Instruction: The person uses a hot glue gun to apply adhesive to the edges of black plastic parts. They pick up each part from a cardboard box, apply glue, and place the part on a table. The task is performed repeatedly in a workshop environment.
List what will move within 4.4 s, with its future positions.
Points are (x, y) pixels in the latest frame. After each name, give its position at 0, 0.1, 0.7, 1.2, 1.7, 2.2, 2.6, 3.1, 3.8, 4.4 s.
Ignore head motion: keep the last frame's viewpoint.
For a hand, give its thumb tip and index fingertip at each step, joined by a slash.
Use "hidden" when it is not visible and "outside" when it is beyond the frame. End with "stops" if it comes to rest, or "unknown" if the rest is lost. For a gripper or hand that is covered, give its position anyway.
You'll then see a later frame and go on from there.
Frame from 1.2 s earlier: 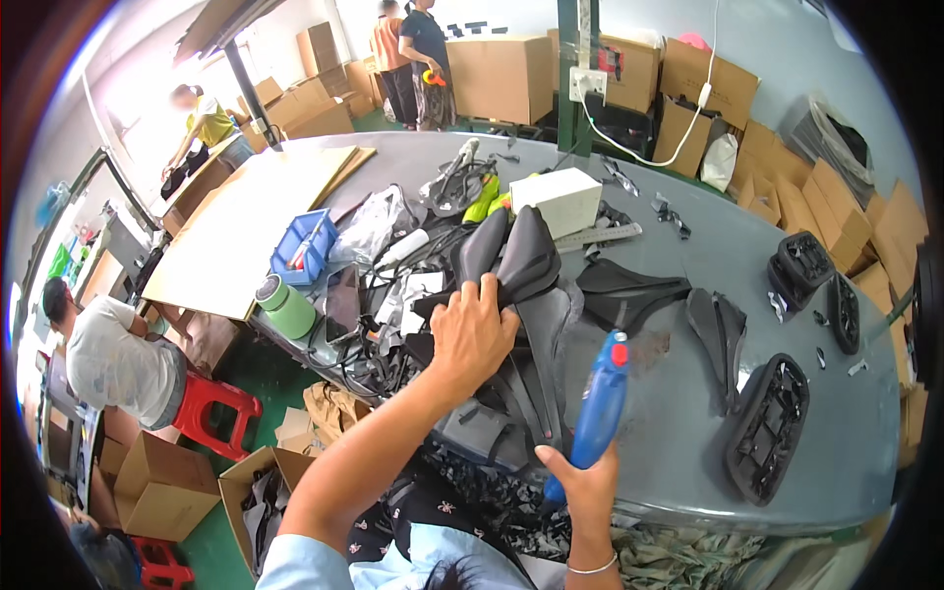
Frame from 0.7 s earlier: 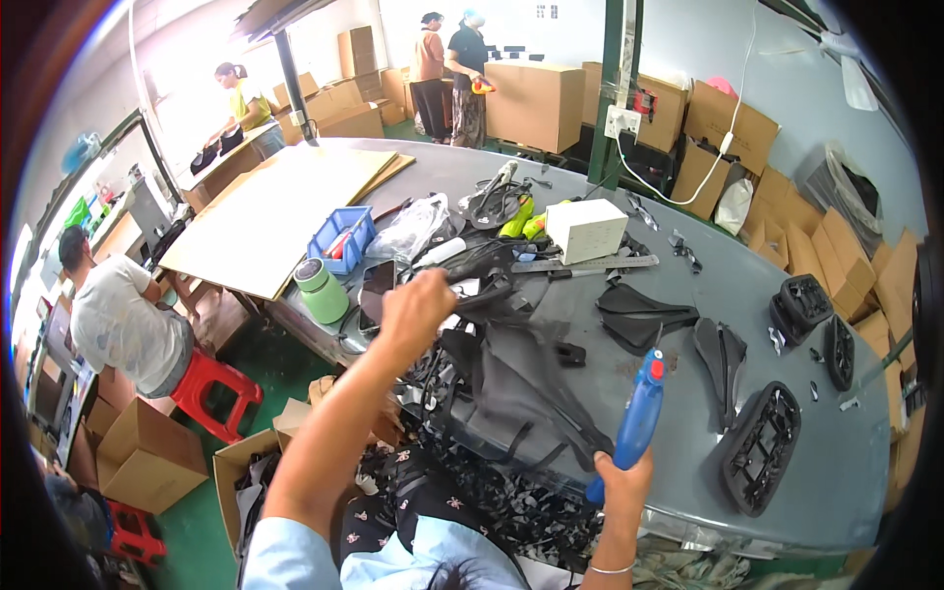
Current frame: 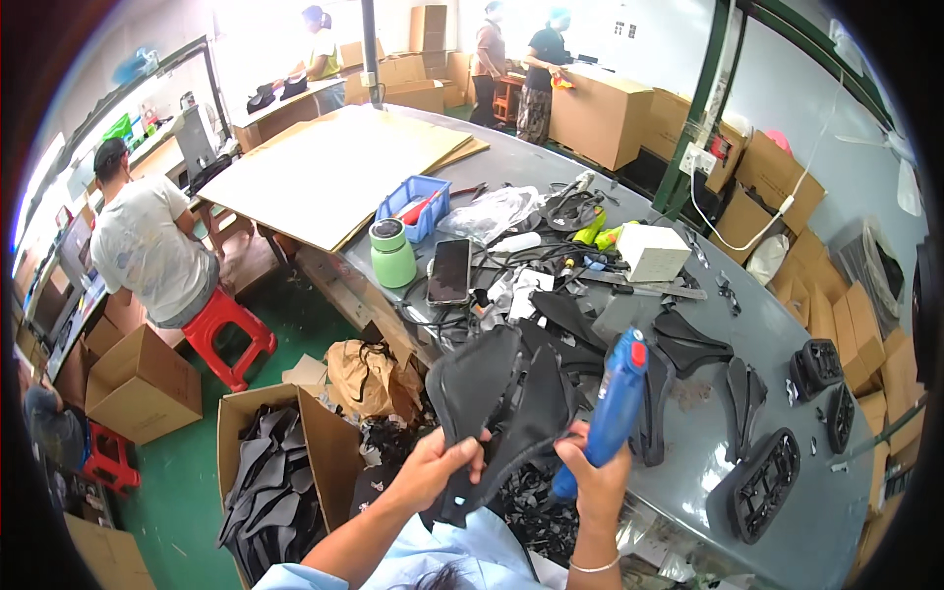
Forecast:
blue handheld power tool with red button: (614, 406) (595, 392) (464, 454) (416, 490) (472, 437) (525, 390) (466, 427) (416, 496) (433, 488) (430, 490)
black split saddle-shaped part: (494, 410) (482, 421) (373, 416) (354, 413) (399, 455) (418, 477) (336, 483) (285, 489) (261, 449) (261, 474)
left hand: (471, 440)/(483, 436) (468, 467)/(481, 464) (317, 450)/(372, 407) (328, 504)/(357, 428) (352, 488)/(388, 447) (437, 553)/(463, 552) (350, 474)/(387, 431) (286, 484)/(302, 422) (310, 440)/(315, 413) (317, 439)/(312, 411)
right hand: (565, 444)/(586, 424) (546, 435)/(572, 408) (439, 513)/(482, 488) (411, 545)/(450, 513) (431, 509)/(476, 479) (465, 462)/(488, 441) (426, 502)/(465, 467) (415, 549)/(454, 520) (442, 528)/(471, 510) (442, 530)/(470, 510)

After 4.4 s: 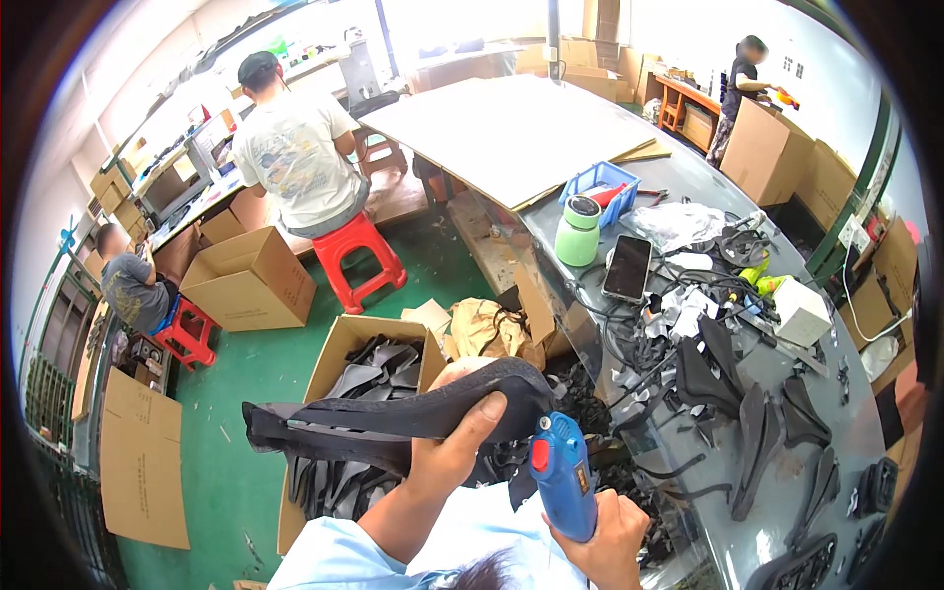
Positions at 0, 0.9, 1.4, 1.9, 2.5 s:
blue handheld power tool with red button: (562, 476) (557, 482) (559, 488) (601, 472) (568, 482)
black split saddle-shaped part: (413, 414) (458, 338) (492, 401) (500, 416) (436, 447)
left hand: (499, 395)/(499, 365) (513, 425)/(535, 394) (550, 442)/(560, 425) (534, 487)/(545, 461) (495, 405)/(492, 367)
right hand: (554, 519)/(592, 508) (558, 524)/(592, 510) (545, 541)/(579, 522) (557, 520)/(601, 500) (540, 534)/(591, 520)

